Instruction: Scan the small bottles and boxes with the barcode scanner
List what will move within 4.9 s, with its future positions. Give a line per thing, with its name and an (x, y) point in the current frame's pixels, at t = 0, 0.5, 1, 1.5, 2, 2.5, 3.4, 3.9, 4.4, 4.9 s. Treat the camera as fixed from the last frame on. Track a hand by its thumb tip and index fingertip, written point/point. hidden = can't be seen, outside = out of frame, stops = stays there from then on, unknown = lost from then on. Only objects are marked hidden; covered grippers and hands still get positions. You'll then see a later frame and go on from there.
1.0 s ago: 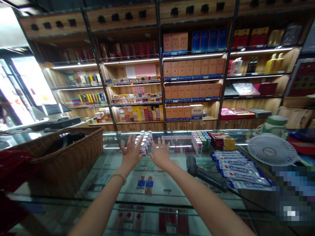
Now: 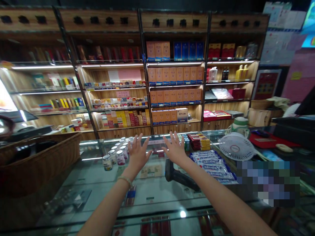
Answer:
small pink-capped candy box: (178, 150) (178, 150) (178, 150) (178, 150) (178, 150) (180, 150) (176, 143) (172, 145) stops
left hand: (150, 150)/(149, 138) (167, 144)/(165, 132) (172, 145)/(173, 136) (173, 149)/(176, 142) (173, 150)/(177, 145) (175, 150)/(178, 146) (172, 145)/(174, 139) (168, 148)/(167, 142) (171, 151)/(166, 148) (168, 150)/(166, 147)
right hand: (162, 148)/(163, 137) (180, 140)/(179, 130) (182, 144)/(180, 134) (182, 149)/(180, 140) (182, 150)/(180, 145) (180, 148)/(181, 147) (176, 140)/(178, 141) (172, 142)/(174, 143) (174, 141)/(175, 142) (177, 142)/(175, 138)

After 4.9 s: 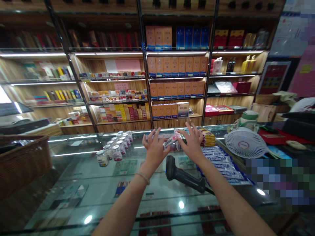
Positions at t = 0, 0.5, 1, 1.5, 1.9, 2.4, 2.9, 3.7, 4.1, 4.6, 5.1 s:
black barcode scanner: (182, 176) (182, 176) (182, 176) (182, 176) (182, 176) (177, 173) (178, 166) (188, 159) (181, 163) (180, 171) (184, 176)
small pink-capped candy box: (171, 140) (171, 140) (172, 142) (172, 142) (168, 141) (169, 142) (169, 142) (168, 140) (167, 140) (167, 140) (165, 137)
left hand: (169, 146)/(167, 143) (168, 147)/(167, 142) (167, 147)/(166, 142) (167, 146)/(165, 143) (165, 146)/(163, 143) (165, 146)/(164, 144) (164, 145)/(162, 142) (164, 144)/(162, 142) (163, 144)/(161, 141) stops
right hand: (179, 137)/(177, 133) (177, 143)/(175, 135) (176, 144)/(176, 141) (178, 142)/(177, 139) (179, 147)/(173, 135) (174, 180)/(178, 165) (178, 173)/(179, 165) (187, 168)/(187, 160) (184, 170)/(183, 162) (176, 178)/(180, 165) (172, 137)/(172, 132)

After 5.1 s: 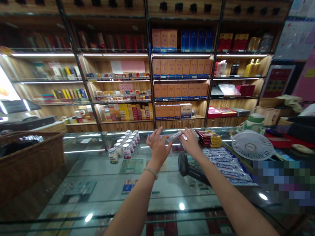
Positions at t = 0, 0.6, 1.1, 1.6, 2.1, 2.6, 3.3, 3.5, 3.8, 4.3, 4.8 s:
small pink-capped candy box: (174, 136) (175, 139) (170, 141) (148, 144) (141, 145) (141, 142) (142, 137) (142, 137) stops
left hand: (172, 141)/(169, 139) (174, 144)/(172, 143) (169, 140)/(169, 138) (144, 144)/(147, 142) (138, 145)/(140, 145) (139, 140)/(140, 140) (140, 134)/(141, 134) (140, 133)/(142, 133) (139, 134)/(142, 133) (143, 133)/(145, 124) (158, 127)/(159, 120)
right hand: (181, 136)/(180, 132) (179, 138)/(179, 137) (174, 140)/(173, 139) (150, 143)/(151, 142) (143, 144)/(144, 144) (143, 142)/(144, 140) (145, 141)/(145, 141) (145, 140)/(145, 140) (145, 140)/(145, 139) (148, 137)/(152, 127) (167, 132)/(168, 123)

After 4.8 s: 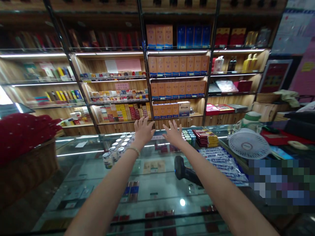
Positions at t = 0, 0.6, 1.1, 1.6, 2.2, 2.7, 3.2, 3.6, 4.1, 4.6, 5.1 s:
black barcode scanner: (188, 174) (188, 174) (188, 174) (188, 174) (188, 174) (188, 174) (188, 174) (188, 174) (184, 173) (190, 158) (191, 160)
small pink-capped candy box: (183, 146) (183, 146) (183, 146) (183, 146) (184, 139) (184, 136) (177, 139) (175, 141) (173, 142) (172, 141) (172, 140)
left hand: (154, 130)/(154, 123) (172, 134)/(172, 128) (178, 141)/(180, 136) (180, 143)/(181, 140) (183, 143)/(182, 138) (182, 140)/(180, 137) (174, 143)/(173, 139) (171, 145)/(171, 142) (169, 145)/(169, 141) stops
right hand: (163, 135)/(164, 125) (185, 138)/(181, 130) (187, 143)/(184, 135) (186, 144)/(184, 139) (188, 137)/(188, 137) (191, 136)/(191, 134) (186, 140)/(185, 136) (187, 162)/(187, 149) (183, 179)/(187, 168) (190, 167)/(188, 160) (190, 172)/(190, 163)

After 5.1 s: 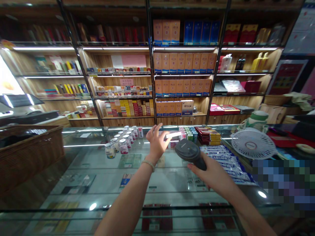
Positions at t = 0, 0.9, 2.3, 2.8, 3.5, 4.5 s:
black barcode scanner: (191, 154) (184, 162) (186, 172) stops
small pink-capped candy box: (173, 134) (172, 134) (173, 133) (173, 135) (157, 133) (136, 138)
left hand: (169, 138)/(169, 135) (168, 138)/(168, 135) (170, 138)/(169, 134) (171, 141)/(170, 134) (153, 134)/(153, 131) (131, 140)/(133, 140)
right hand: (190, 165)/(190, 157) (184, 166)/(186, 159) (179, 133)/(179, 130) (177, 132)/(177, 133) (158, 133)/(159, 132) (138, 141)/(138, 140)

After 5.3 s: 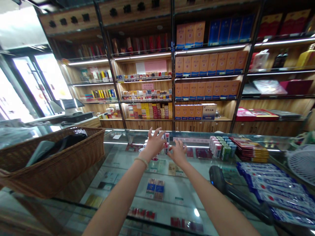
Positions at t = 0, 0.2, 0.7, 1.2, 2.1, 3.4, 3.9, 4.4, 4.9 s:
small pink-capped candy box: (166, 147) (166, 145) (166, 140) (166, 140) (167, 138) stops
left hand: (163, 145)/(166, 145) (162, 144)/(166, 143) (162, 141)/(166, 139) (162, 140)/(166, 137) (169, 138)/(171, 129) (211, 138)/(211, 129) (215, 141)/(215, 133) (213, 146)/(216, 140) (216, 147)/(216, 145)
right hand: (169, 153)/(169, 151) (169, 150)/(169, 150) (169, 145)/(170, 144) (169, 143)/(170, 143) (174, 141)/(178, 130) (225, 142)/(224, 130) (222, 146)/(220, 134) (220, 148)/(219, 138) (222, 146)/(220, 143)

